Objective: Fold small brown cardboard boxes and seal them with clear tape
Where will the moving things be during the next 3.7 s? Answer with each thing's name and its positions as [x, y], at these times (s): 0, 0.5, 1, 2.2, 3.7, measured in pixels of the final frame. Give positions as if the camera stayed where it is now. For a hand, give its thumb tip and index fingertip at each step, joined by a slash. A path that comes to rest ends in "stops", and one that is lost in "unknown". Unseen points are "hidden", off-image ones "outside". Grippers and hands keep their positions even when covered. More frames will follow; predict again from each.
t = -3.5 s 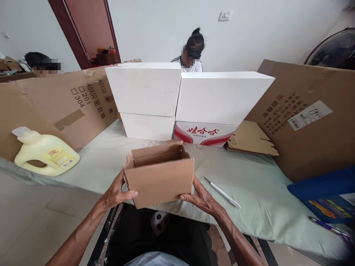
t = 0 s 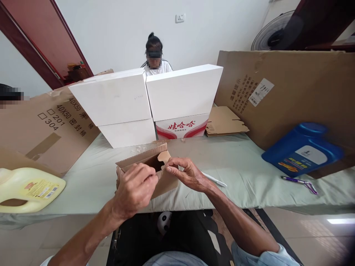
small brown cardboard box: [149, 173] [148, 171] [146, 175] [140, 177] [142, 177]
left hand: [154, 176]/[159, 182] [143, 184]/[148, 187] [114, 146]/[116, 145] [138, 164]/[137, 157] [137, 161]/[143, 162]
right hand: [165, 167]/[166, 174] [165, 166]/[169, 173] [170, 173]/[170, 177] [138, 162]/[139, 167] [138, 161]/[141, 164]

